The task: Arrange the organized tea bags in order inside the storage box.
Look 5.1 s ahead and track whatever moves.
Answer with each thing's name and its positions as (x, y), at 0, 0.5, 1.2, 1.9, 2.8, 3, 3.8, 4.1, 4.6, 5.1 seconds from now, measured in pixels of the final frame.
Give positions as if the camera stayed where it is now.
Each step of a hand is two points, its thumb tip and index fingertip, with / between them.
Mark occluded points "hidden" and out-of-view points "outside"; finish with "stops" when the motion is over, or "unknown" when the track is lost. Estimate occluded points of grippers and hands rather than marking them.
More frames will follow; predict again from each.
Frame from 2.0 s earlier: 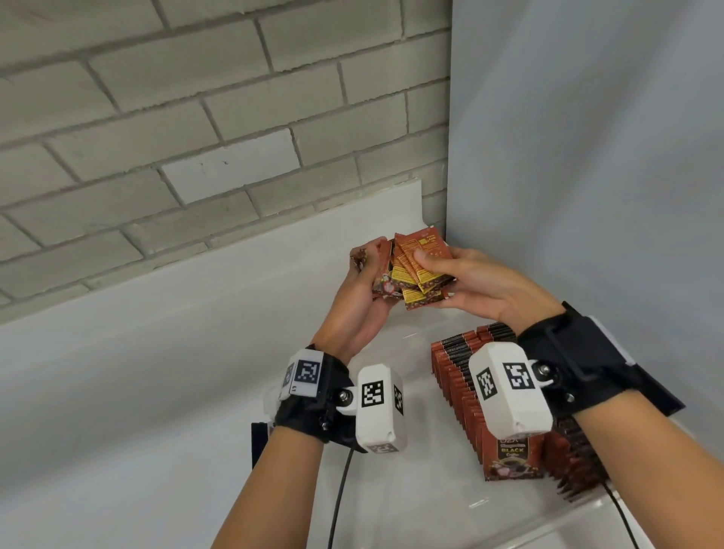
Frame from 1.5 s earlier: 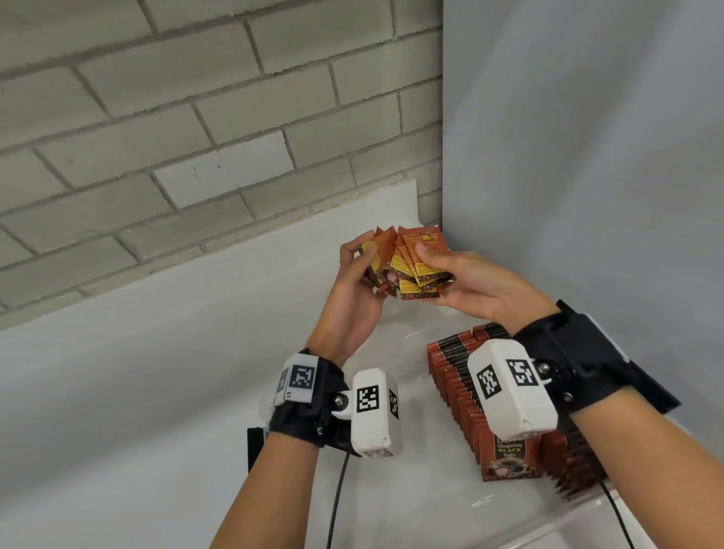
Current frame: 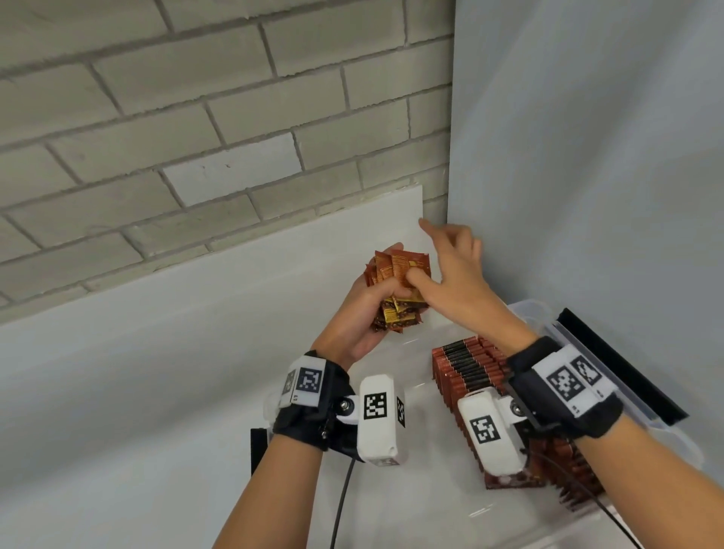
stack of red-orange sachets: (396, 289) (402, 302) (400, 292) (403, 287) (421, 297) (422, 301) (412, 279) stops
red D2X sachet: hidden hidden hidden hidden (447, 262) (460, 298) (472, 404) (503, 507) (509, 468) (512, 470)
left hand: (410, 289)/(415, 261) (424, 277)/(422, 263) (399, 252)/(425, 260) (425, 281)/(437, 274) (417, 258)/(452, 274) (446, 291)/(458, 265) (418, 264)/(425, 242) (417, 262)/(424, 242) (414, 261)/(422, 243) (411, 256)/(425, 246)
right hand: (407, 265)/(415, 219) (384, 338)/(363, 253) (378, 330)/(373, 235) (388, 325)/(388, 225) (488, 260)/(481, 245) (498, 295)/(486, 276) (502, 399)/(496, 392) (503, 479)/(517, 483) (541, 494)/(537, 461) (531, 489)/(494, 439)

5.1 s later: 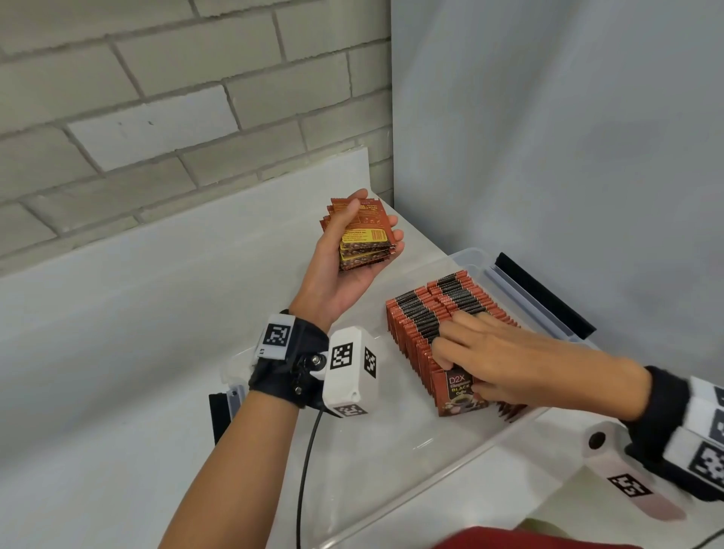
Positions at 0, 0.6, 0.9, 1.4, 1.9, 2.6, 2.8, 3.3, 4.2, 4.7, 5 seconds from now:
stack of red-orange sachets: (361, 233) (368, 232) (386, 250) (389, 254) (373, 239) (382, 239) (382, 240) (382, 242) (395, 252) (402, 267) (397, 258)
red D2X sachet: hidden hidden (405, 236) (415, 234) (420, 244) (466, 425) (471, 418) (470, 393) (476, 403) stops
red D2X sachet: hidden hidden hidden hidden hidden hidden hidden hidden hidden (441, 234) (436, 273)
left hand: (360, 208)/(373, 199) (375, 224)/(377, 198) (414, 237)/(413, 211) (403, 219)/(418, 224) (408, 236)/(395, 201) (366, 205)/(388, 203) (368, 206)/(391, 203) (373, 206)/(392, 207) (411, 239)/(418, 209) (384, 210)/(441, 242) (439, 261)/(443, 245)
right hand: (477, 409)/(444, 371) (447, 379)/(438, 371) (430, 247)/(431, 233) (443, 244)/(445, 235) (438, 241)/(437, 243) (469, 416)/(466, 410) (468, 408)/(469, 402) (473, 385)/(493, 378) (459, 268)/(458, 256) (453, 241)/(450, 233) (454, 261)/(439, 251)

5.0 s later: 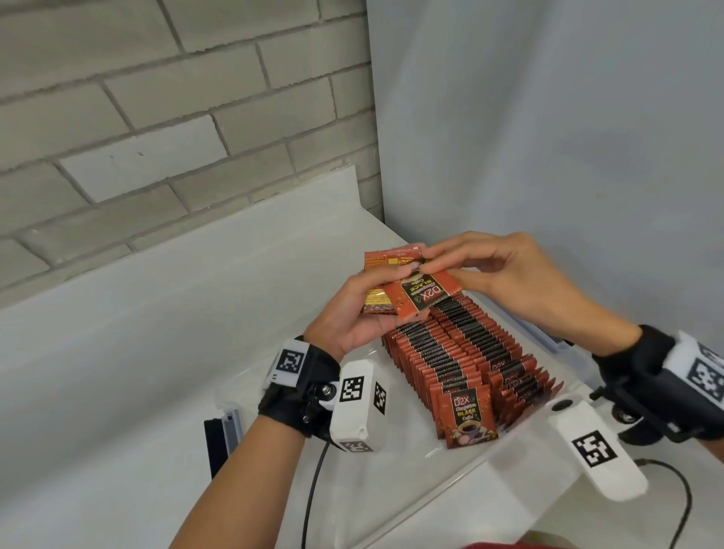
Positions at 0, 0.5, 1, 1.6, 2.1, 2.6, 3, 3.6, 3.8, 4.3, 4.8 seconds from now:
stack of red-orange sachets: (385, 275) (366, 260) (372, 262) (372, 262) (373, 262) (386, 270) (383, 276) (379, 270) (369, 261) (368, 260) (374, 264)
red D2X sachet: (422, 289) (415, 260) (463, 428) (469, 416) (470, 418) (470, 416) (470, 416) (470, 416) (470, 416) (470, 416) hidden
red D2X sachet: hidden hidden hidden hidden hidden hidden (416, 262) (426, 281) (422, 264) (418, 351) (474, 420)
left hand: (425, 277)/(428, 261) (399, 246)/(394, 218) (386, 239)/(392, 226) (376, 241)/(388, 234) (379, 248)/(389, 236) (403, 262)/(404, 229) (407, 244)/(424, 244) (422, 266)/(418, 233) (403, 254)/(396, 222) (383, 239)/(385, 226) (384, 244)/(387, 233)
right hand: (440, 276)/(424, 267) (422, 284)/(423, 290) (469, 414)/(471, 410) (458, 399)/(464, 382) (462, 415)/(453, 415) (448, 304)/(444, 291) (431, 279)/(426, 264) (452, 253)/(434, 243) (439, 262)/(435, 253) (442, 351)/(439, 341) (463, 407)/(467, 399)

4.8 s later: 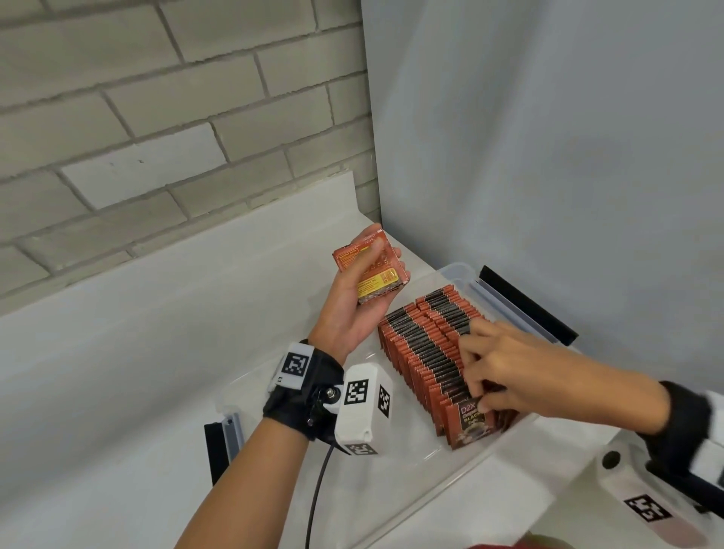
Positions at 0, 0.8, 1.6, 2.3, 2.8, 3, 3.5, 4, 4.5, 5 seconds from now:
stack of red-orange sachets: (372, 267) (377, 268) (380, 280) (380, 273) (372, 266) (378, 269) (378, 270) (378, 269) (381, 270) (383, 277)
red D2X sachet: hidden hidden (413, 268) (428, 287) (430, 271) (422, 352) (478, 424) stops
left hand: (382, 247)/(384, 236) (387, 258)/(390, 239) (390, 243)/(419, 248) (415, 267)/(413, 238) (400, 249)/(397, 229) (386, 240)/(394, 231) (384, 238)/(396, 231) (384, 238)/(396, 231) (387, 255)/(398, 234) (413, 268)/(417, 238)
right hand: (461, 408)/(465, 400) (469, 412)/(458, 417) (435, 276)/(431, 264) (447, 260)/(438, 255) (433, 288)/(430, 279) (443, 352)/(444, 351) (472, 424)/(476, 414) (473, 426)/(478, 424) (471, 429)/(471, 431) (438, 259)/(435, 253)

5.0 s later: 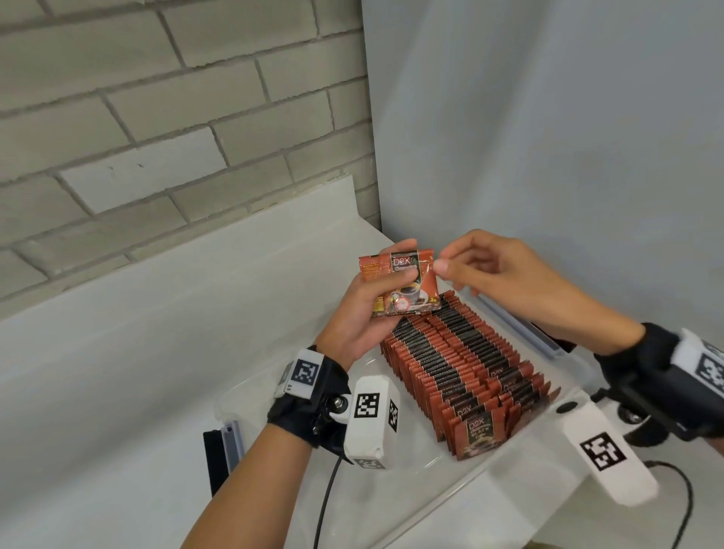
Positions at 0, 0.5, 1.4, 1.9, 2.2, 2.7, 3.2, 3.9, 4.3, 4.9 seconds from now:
red D2X sachet: (409, 282) (439, 320) (480, 438) (479, 432) (479, 432) (479, 432) (479, 432) hidden hidden hidden
red D2X sachet: hidden hidden hidden (405, 288) (416, 289) (429, 302) (427, 282) (489, 431) stops
left hand: (414, 274)/(419, 244) (399, 258)/(408, 243) (399, 270)/(407, 244) (415, 276)/(416, 244) (429, 273)/(425, 252) (426, 281)/(440, 270) (412, 268)/(417, 241) (400, 256)/(412, 244) (400, 258)/(412, 245) (411, 269)/(419, 267)
right hand: (440, 266)/(436, 259) (453, 296)/(449, 293) (484, 416)/(488, 418) (456, 348)/(453, 337) (429, 301)/(430, 281) (448, 288)/(433, 279) (433, 306)/(434, 308) (492, 423)/(487, 425) (483, 422)/(487, 421) (444, 307)/(439, 293)

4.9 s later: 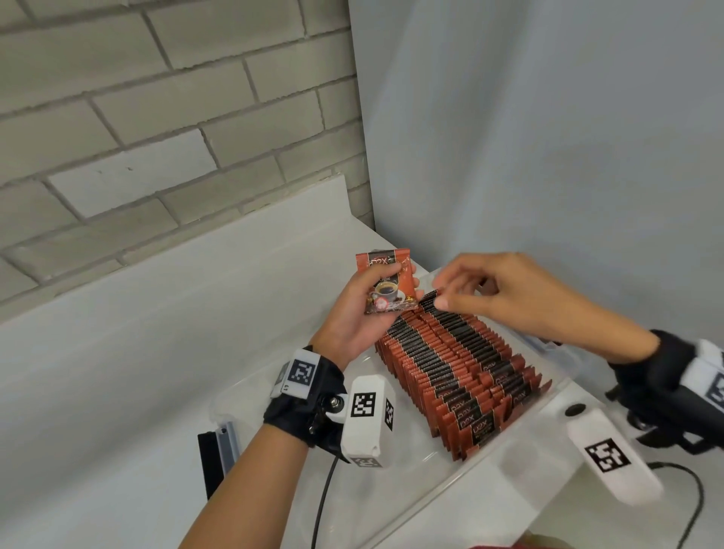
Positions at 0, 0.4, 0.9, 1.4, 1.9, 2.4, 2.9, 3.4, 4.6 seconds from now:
red D2X sachet: (387, 281) (414, 298) (489, 430) (484, 435) hidden hidden hidden hidden hidden
left hand: (402, 267)/(410, 265) (435, 296)/(437, 281) (373, 246)/(376, 255) (422, 365)/(436, 399) (424, 368)/(465, 423) (435, 359)/(483, 420) (436, 361)/(483, 430) (438, 359)/(478, 427) (426, 357)/(472, 419)
right hand: (435, 303)/(430, 290) (429, 288)/(422, 280) (499, 415)/(491, 420) (488, 418)/(492, 420) (483, 408)/(439, 393) (481, 409)/(475, 418) (479, 416)/(488, 422) (477, 418)/(486, 429) (501, 423)/(507, 431)

